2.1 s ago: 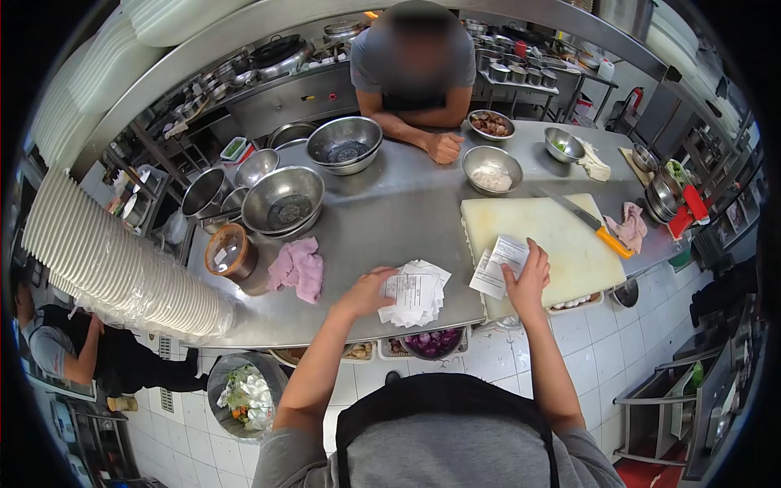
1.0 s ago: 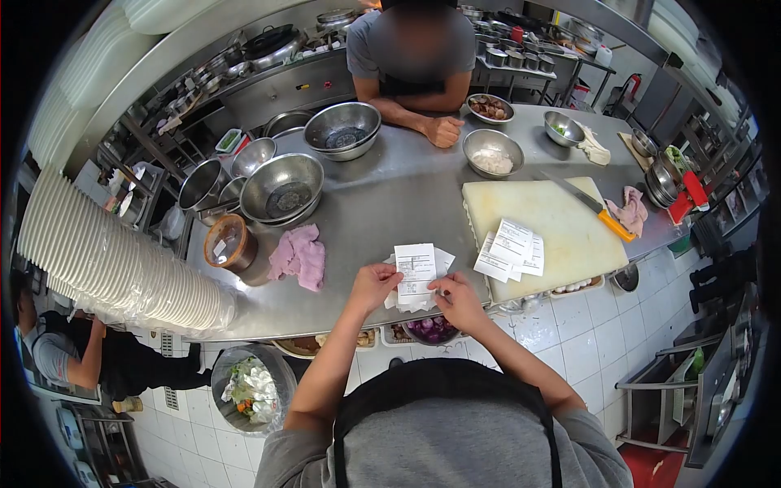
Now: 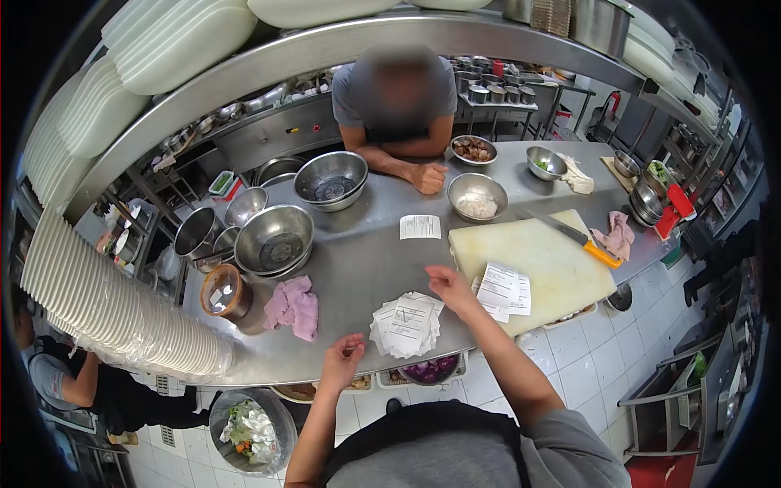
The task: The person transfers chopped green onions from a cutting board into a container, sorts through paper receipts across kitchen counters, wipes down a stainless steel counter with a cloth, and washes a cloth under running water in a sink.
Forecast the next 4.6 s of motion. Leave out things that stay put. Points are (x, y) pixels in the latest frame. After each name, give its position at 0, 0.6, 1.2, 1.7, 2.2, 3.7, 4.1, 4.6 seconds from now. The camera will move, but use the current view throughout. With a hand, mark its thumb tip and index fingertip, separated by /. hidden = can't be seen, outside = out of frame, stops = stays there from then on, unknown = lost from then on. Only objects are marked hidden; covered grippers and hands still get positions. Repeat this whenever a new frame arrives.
white printed receipt: (410, 320) (409, 321) (408, 308) (432, 296) (452, 318) (433, 423) (444, 399) (440, 402)
small white receipt slip: hidden hidden hidden (369, 362) (369, 362) (369, 362) (389, 467) (360, 466)
left hand: (362, 347)/(361, 336) (387, 324)/(388, 314) (391, 311)/(391, 313) (376, 299)/(374, 294) (374, 337)/(364, 317) (392, 476)/(399, 473) (387, 469)/(395, 465) (364, 471)/(363, 471)
right hand: (431, 286)/(428, 270) (428, 343)/(423, 330) (429, 331)/(424, 316) (442, 308)/(435, 292) (460, 325)/(454, 315) (450, 443)/(435, 425) (454, 420)/(448, 404) (438, 442)/(428, 430)

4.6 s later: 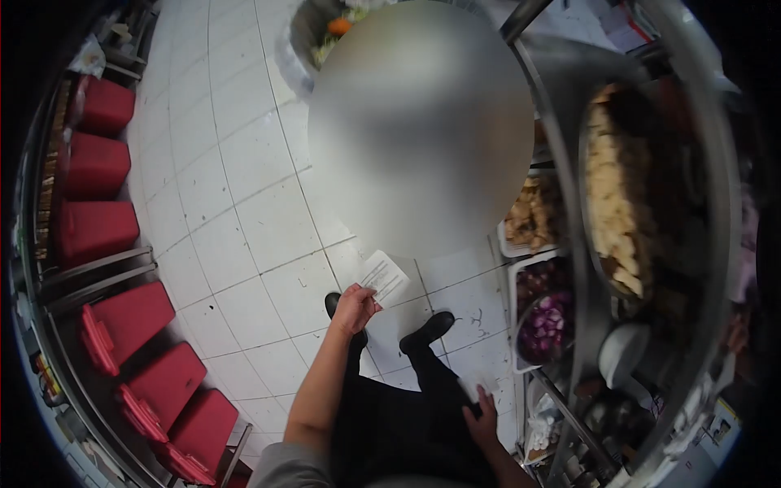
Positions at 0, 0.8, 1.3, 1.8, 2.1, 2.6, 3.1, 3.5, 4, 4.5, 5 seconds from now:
white printed receipt: (543, 414) outside outside outside (671, 473) (670, 487) (666, 480) (666, 480) (676, 480) (667, 484) (658, 485)
small white receipt slip: (383, 278) (650, 486) (651, 485) hidden hidden hidden hidden hidden hidden hidden hidden
left hand: (374, 288)/(374, 286) (689, 464)/(697, 444) (693, 429)/(713, 403) (703, 426)/(716, 405) (700, 432)/(716, 409) (706, 442)/(718, 419) (707, 418)/(714, 399) (707, 426)/(721, 405) unknown
right hand: (465, 410)/(481, 388) outside/(657, 483) outside (688, 472)/(700, 459) (695, 452)/(694, 445) (698, 459)/(701, 449) (692, 455)/(696, 445) (691, 457)/(695, 446) (700, 457)/(700, 450) (697, 455)/(697, 451) (692, 455)/(687, 454)

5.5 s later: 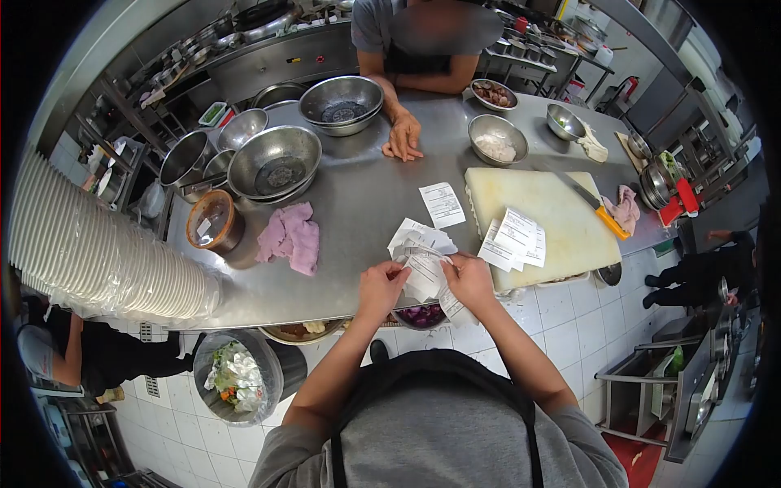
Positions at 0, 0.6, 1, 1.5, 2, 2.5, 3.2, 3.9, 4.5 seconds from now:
left hand: (406, 270)/(401, 271) (407, 267)/(403, 264) (421, 254)/(423, 255) (402, 263)/(398, 263) (416, 273)/(413, 272) (399, 260)/(395, 251) (378, 245)/(377, 236) (389, 253)/(376, 231) (401, 266)/(395, 258)

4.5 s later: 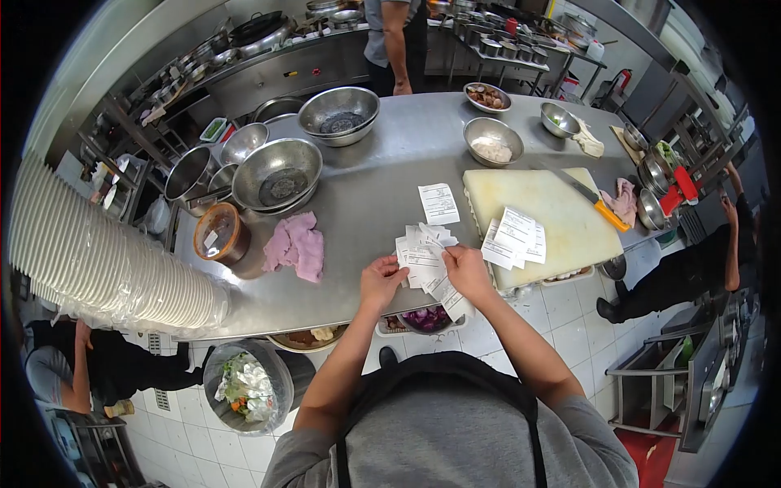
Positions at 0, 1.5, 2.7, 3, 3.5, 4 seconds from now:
white printed receipt: (453, 300) (458, 302) (465, 303) stops
left hand: (404, 269)/(398, 262) (407, 274)/(408, 248) (421, 262)/(404, 255) (422, 264)/(413, 267) (407, 257)/(399, 245) (411, 264)/(403, 250)

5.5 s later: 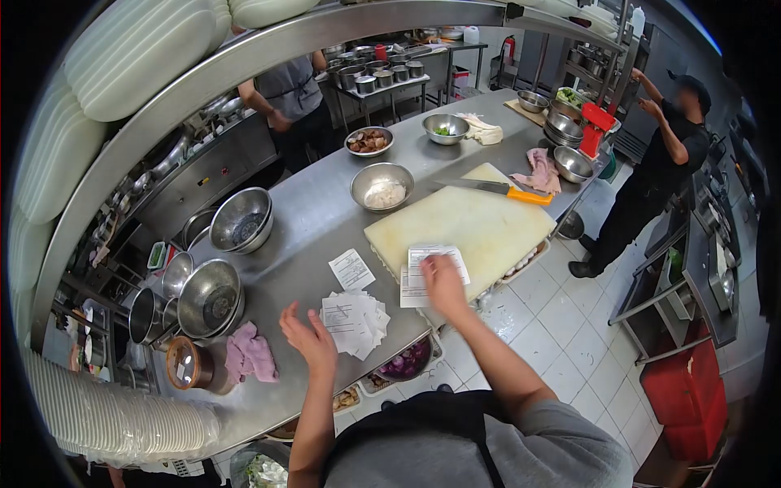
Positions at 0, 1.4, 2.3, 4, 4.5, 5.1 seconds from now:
large pile of paper receipts: (354, 322) (354, 322) (354, 322) (354, 322) (346, 335) (332, 358)
left hand: (316, 313)/(308, 307) (379, 272)/(380, 270) (412, 276)/(391, 262) unknown
right hand: (419, 269)/(430, 259) (460, 265)/(478, 241) (424, 278)/(439, 253) unknown

